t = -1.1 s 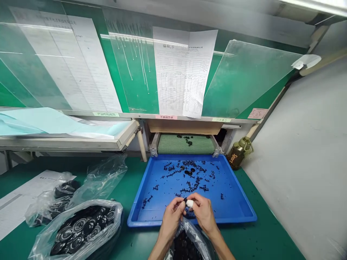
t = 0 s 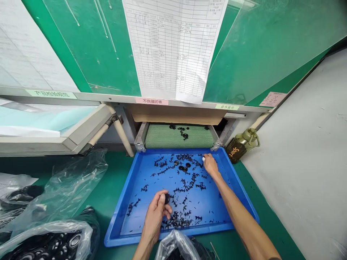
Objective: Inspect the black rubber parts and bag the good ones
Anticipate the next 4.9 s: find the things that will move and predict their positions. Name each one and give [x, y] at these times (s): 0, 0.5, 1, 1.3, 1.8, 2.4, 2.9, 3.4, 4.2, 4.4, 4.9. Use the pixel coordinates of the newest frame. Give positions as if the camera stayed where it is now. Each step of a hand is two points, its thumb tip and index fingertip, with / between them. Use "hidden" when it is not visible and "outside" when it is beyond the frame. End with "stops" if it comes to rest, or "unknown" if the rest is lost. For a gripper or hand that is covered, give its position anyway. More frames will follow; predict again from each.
stack of black rubber discs: [166, 199] [165, 203] [170, 213] [168, 210] [164, 199] [165, 206] [167, 206] [167, 200] [163, 208] [168, 202] [162, 196]
left hand: [165, 195]/[168, 194] [167, 196]/[167, 195] [173, 200]/[173, 204] [171, 199]/[170, 197] [164, 194]/[167, 192] [168, 195]/[170, 194] [168, 198]/[171, 202] [165, 195]/[167, 199] [165, 194]/[168, 194] [167, 194]/[169, 199] [161, 193]/[164, 192]
right hand: [203, 161]/[201, 158] [203, 167]/[202, 165] [177, 208]/[170, 207] [176, 204]/[167, 203] [189, 168]/[184, 165] [185, 188]/[182, 184] [172, 202]/[166, 198] [179, 188]/[173, 190] [179, 189]/[173, 184] [175, 200]/[166, 194] [171, 185]/[164, 186]

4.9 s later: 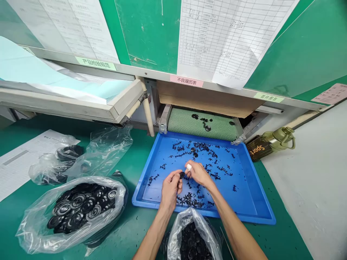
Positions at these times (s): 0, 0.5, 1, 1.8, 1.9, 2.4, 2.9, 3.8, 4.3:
stack of black rubber discs: [181, 176] [171, 181] [172, 181] [174, 179] [174, 180] [179, 180] [195, 186] [185, 181] [189, 189]
left hand: [181, 173]/[182, 172] [173, 172]/[173, 171] [175, 173]/[174, 171] [175, 171]/[176, 171] [175, 172]/[177, 171] [182, 173]/[182, 172] [199, 180]/[198, 184] [188, 173]/[189, 173] [193, 179]/[194, 179]
right hand: [189, 167]/[182, 167] [183, 147]/[180, 145] [230, 178]/[227, 176] [238, 189]/[228, 185] [246, 198]/[236, 196] [241, 197]/[233, 193] [204, 187]/[201, 181] [204, 165]/[199, 163] [200, 178]/[196, 170]

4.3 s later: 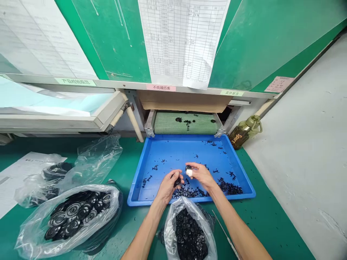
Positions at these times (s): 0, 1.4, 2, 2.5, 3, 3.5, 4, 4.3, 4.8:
stack of black rubber discs: [177, 181] [181, 180] [178, 177] [170, 176] [167, 174] [170, 177] [174, 179] [176, 180] [174, 176]
black rubber disc: [213, 121] [213, 121] [213, 121] [213, 121] [210, 120] [182, 157] [179, 171] [178, 175] hidden
left hand: [180, 171]/[182, 172] [184, 173]/[182, 182] [182, 170]/[182, 170] [171, 167]/[172, 169] [167, 167]/[168, 169] [173, 167]/[175, 168] [176, 169]/[178, 175] [176, 169]/[178, 175] [171, 169]/[174, 177]
right hand: [187, 171]/[184, 164] [185, 174]/[181, 174] [199, 185]/[190, 181] [207, 173]/[198, 168] [212, 122]/[208, 122] [185, 155]/[180, 153] [184, 171]/[176, 169] [182, 176]/[174, 173] [177, 168]/[173, 173]

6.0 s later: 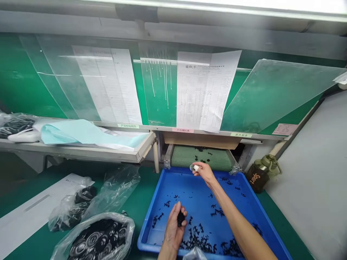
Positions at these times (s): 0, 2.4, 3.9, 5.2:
thin metal trimming tool: hidden outside outside [235, 236]
small black rubber cap: hidden hidden [207, 194] [207, 218]
left hand: [181, 202]/[181, 206] [118, 227]/[115, 243] [207, 194]/[207, 191] [208, 219]/[211, 215]
right hand: [196, 168]/[191, 164] outside outside [224, 232]/[212, 221]

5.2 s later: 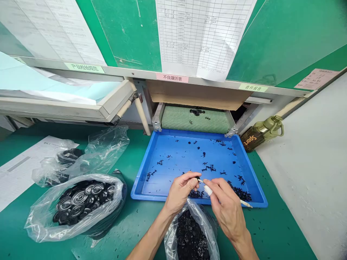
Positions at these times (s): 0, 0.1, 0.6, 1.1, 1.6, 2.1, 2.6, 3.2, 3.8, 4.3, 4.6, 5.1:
thin metal trimming tool: [223, 191] [224, 192] [220, 197] [203, 180] [206, 175] hidden hidden hidden [212, 187] [210, 190] [196, 177] [225, 176]
small black rubber cap: [197, 178] [196, 178] [195, 176] [195, 173] [193, 172] hidden hidden hidden hidden hidden hidden hidden
small black rubber cap: [204, 154] [204, 154] [204, 154] [204, 154] [204, 154] [205, 151] [190, 171] [189, 169] [189, 171] [189, 171] [187, 169] [190, 171]
left hand: [198, 180]/[202, 175] [197, 180]/[201, 175] [196, 176]/[199, 174] [196, 174]/[198, 170] [192, 171]/[195, 170] [186, 168]/[185, 169] [188, 168]/[191, 173] [189, 171]/[189, 166] [192, 173]/[188, 169] [190, 171]/[186, 171] [189, 169]/[186, 169] [192, 172]/[187, 171]
right hand: [213, 190]/[202, 181] [213, 190]/[202, 181] [207, 185]/[197, 178] [202, 179]/[197, 175] [208, 176]/[201, 173] [204, 151]/[204, 152] [195, 169]/[186, 169] [206, 169]/[200, 155] [200, 179]/[193, 173] [197, 178]/[191, 173] [194, 176]/[190, 183] [229, 169]/[224, 165]

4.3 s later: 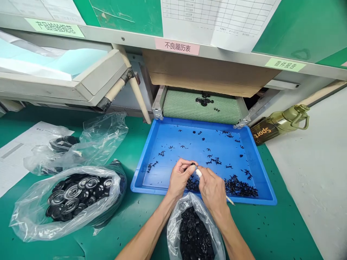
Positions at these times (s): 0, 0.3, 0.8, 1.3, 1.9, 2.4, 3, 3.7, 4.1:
thin metal trimming tool: [217, 188] [201, 172] [232, 171] [256, 170] hidden hidden hidden hidden [223, 180]
small black rubber cap: hidden hidden hidden hidden [204, 166] [195, 164] stops
left hand: [195, 167]/[191, 165] [194, 164]/[191, 163] [197, 167]/[191, 166] [195, 165]/[192, 161] [199, 167]/[201, 166] [195, 166]/[194, 164] [195, 166]/[195, 165] [194, 167]/[193, 162] [197, 169]/[196, 164]
right hand: [203, 173]/[196, 167] [199, 171]/[195, 178] [237, 164]/[232, 159] [242, 159]/[239, 157] [206, 163]/[204, 163] [210, 171]/[198, 161] [206, 172]/[194, 164] [209, 175]/[199, 161] [212, 177]/[201, 172]

